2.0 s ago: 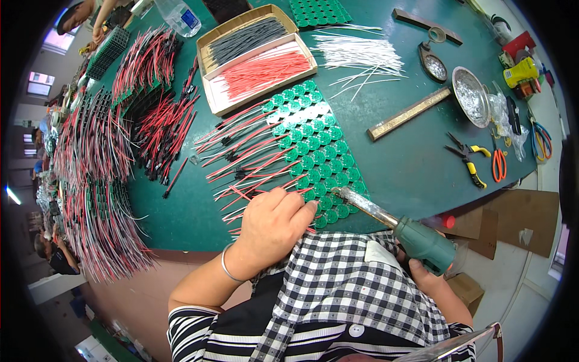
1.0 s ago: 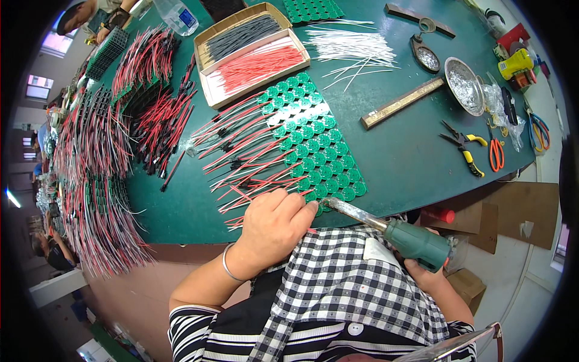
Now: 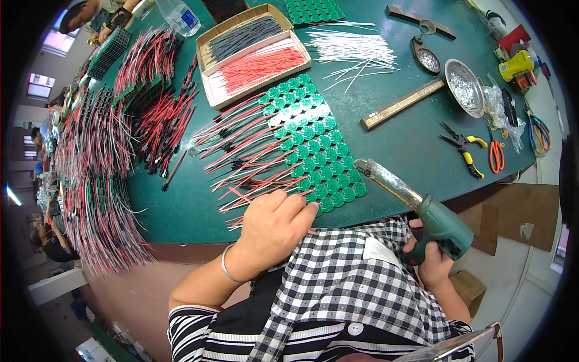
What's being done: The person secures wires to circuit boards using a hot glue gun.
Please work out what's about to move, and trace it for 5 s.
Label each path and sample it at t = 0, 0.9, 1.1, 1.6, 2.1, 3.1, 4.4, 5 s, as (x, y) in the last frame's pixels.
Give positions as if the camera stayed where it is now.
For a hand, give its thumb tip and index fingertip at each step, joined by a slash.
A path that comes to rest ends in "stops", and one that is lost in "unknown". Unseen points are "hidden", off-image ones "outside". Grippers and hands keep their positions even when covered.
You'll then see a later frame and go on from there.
green soldering gun: (434, 215) (456, 168) (451, 156) (446, 151) (441, 148) (382, 80) (365, 130) (379, 129)
bunch of black wires: hidden hidden hidden (263, 33) (262, 25) (195, 133) (197, 138) (196, 139)
left hand: (306, 217)/(312, 207) (272, 33)/(263, 37) (281, 56)/(275, 53) (251, 33)/(256, 28) (259, 25)/(257, 24) (257, 127)/(262, 116) (258, 116)/(263, 111) (258, 117)/(262, 111)
right hand: (428, 245)/(427, 214) (454, 194)/(447, 173) (453, 183)/(443, 163) (448, 176)/(438, 157) (444, 172)/(434, 154) (393, 107)/(385, 73) (363, 155)/(365, 136) (376, 154)/(368, 149)

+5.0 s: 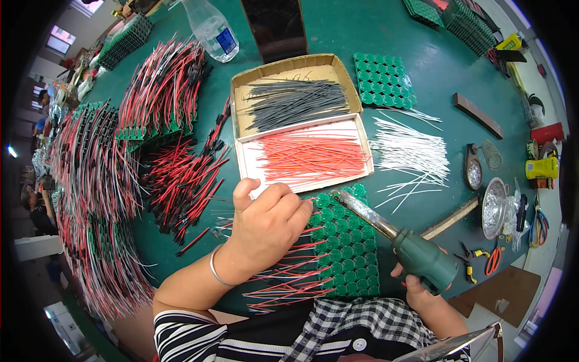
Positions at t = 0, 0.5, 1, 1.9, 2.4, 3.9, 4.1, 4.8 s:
green soldering gun: (412, 247) (410, 258) (398, 259) (409, 270) (399, 270) (398, 281) (397, 281) (410, 283)
bunch of black wires: (228, 224) (229, 220) (229, 219) (230, 228) (232, 229) (241, 247) stops
left hand: (301, 213)/(306, 206) (302, 224)/(309, 217) (303, 224)/(308, 219) (303, 234)/(311, 230) (303, 236)/(311, 231) (309, 253)/(315, 245) stops
right hand: (401, 272)/(396, 262) (400, 282)/(397, 266) (391, 285)/(389, 264) (396, 295)/(394, 277) (390, 292)/(389, 277) (387, 305)/(390, 284) (390, 302)/(390, 286) (397, 306)/(394, 294)

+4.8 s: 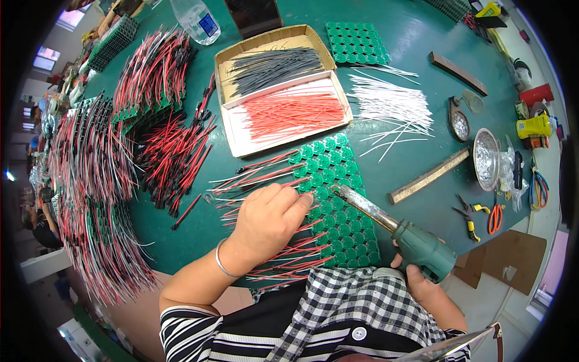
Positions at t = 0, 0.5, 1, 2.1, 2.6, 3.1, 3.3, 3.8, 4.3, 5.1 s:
green soldering gun: (412, 238) (399, 249) (402, 248) (398, 256) (406, 255) (407, 260) (401, 262) (398, 263) (408, 259) (403, 277)
bunch of black wires: (233, 209) (238, 219) (238, 219) (244, 231) (244, 231) (248, 243) (249, 243) (248, 244) (249, 244) (255, 255)
left hand: (300, 208)/(307, 199) (302, 221)/(311, 212) (304, 221)/(311, 211) (308, 231)/(315, 222) (310, 230)/(316, 221) (312, 238)/(319, 230) (314, 241)/(320, 231) (312, 239)/(320, 232) (315, 239)/(320, 231) (320, 254)/(324, 246)
right hand: (401, 263)/(396, 251) (394, 270)/(393, 254) (390, 268)/(389, 254) (392, 278)/(393, 266) (394, 276)/(393, 265) (396, 284)/(394, 272) (396, 282)/(396, 266) (389, 287)/(393, 272) (393, 283)/(396, 268) (387, 296)/(388, 281)

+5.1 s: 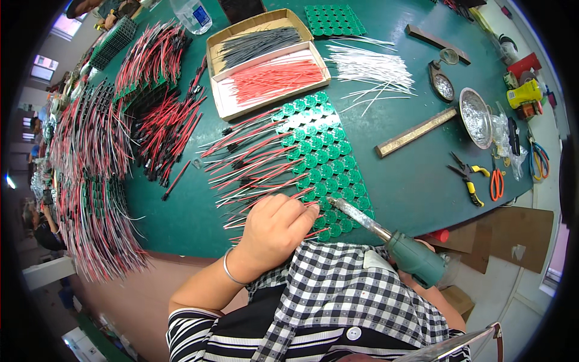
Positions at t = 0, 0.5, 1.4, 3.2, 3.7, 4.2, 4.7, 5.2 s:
green soldering gun: (404, 248) (397, 248) (407, 250) (402, 262) (419, 254) (419, 250) (417, 250) (409, 258)
bunch of black wires: (240, 221) (241, 221) (247, 229) (253, 235) stops
left hand: (308, 220)/(312, 210) (304, 217)/(311, 209) (308, 225)/(317, 220) (311, 237)/(322, 231) (310, 237)/(321, 231) (309, 234)/(320, 230) (309, 240)/(315, 232) (305, 238)/(319, 235)
right hand: (388, 270)/(386, 254) (387, 267)/(387, 250) (396, 272)/(396, 259) (395, 282)/(395, 267) (401, 279)/(399, 267) (409, 277)/(405, 250) (405, 278)/(404, 255) (398, 282)/(399, 266)

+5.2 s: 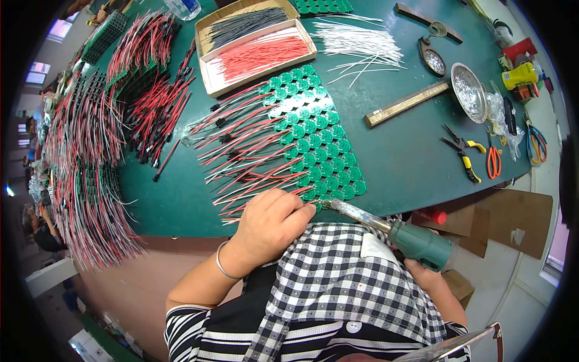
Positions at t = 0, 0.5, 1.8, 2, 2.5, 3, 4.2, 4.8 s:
green soldering gun: (407, 236) (403, 236) (428, 211) (436, 206) (453, 195) (450, 177) (472, 172) (492, 165)
bunch of white wires: hidden hidden hidden hidden hidden hidden (377, 37) (391, 14)
left hand: (297, 215)/(310, 210) (299, 215)/(309, 208) (299, 213)/(308, 208) (285, 198)/(293, 187) (263, 26)/(261, 25) (257, 25)/(255, 25) (380, 41)/(377, 40) (395, 23)/(400, 24)
right hand: (397, 261)/(396, 245) (394, 262)/(397, 241) (417, 241)/(418, 210) (424, 234)/(427, 204) (442, 219)/(447, 194) (444, 198)/(444, 175) (466, 191)/(464, 172) (485, 186)/(481, 165)

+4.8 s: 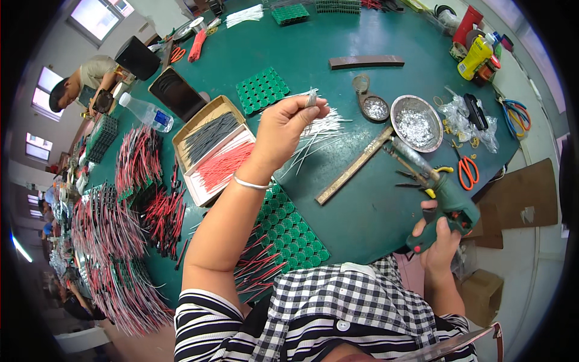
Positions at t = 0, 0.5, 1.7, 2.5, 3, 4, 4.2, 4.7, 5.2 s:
green soldering gun: (450, 192) (293, 162) (337, 199) (328, 204) (345, 198) (329, 214) (331, 215) (340, 208) (335, 214)
bunch of white wires: (310, 100) hidden (198, 220) (198, 218) (200, 218) (203, 223) stops
left hand: (315, 108)/(322, 104) (329, 232)/(330, 222) (241, 205)/(244, 200) (242, 204)/(245, 200) (243, 208)/(244, 199) (247, 217)/(249, 206) stops
right hand: (443, 217)/(439, 196) (304, 200)/(312, 157) (334, 229)/(329, 215) (327, 229)/(328, 207) (341, 228)/(337, 204) (327, 235)/(326, 222) (329, 236)/(329, 223) (337, 234)/(333, 220) (337, 242)/(331, 226)

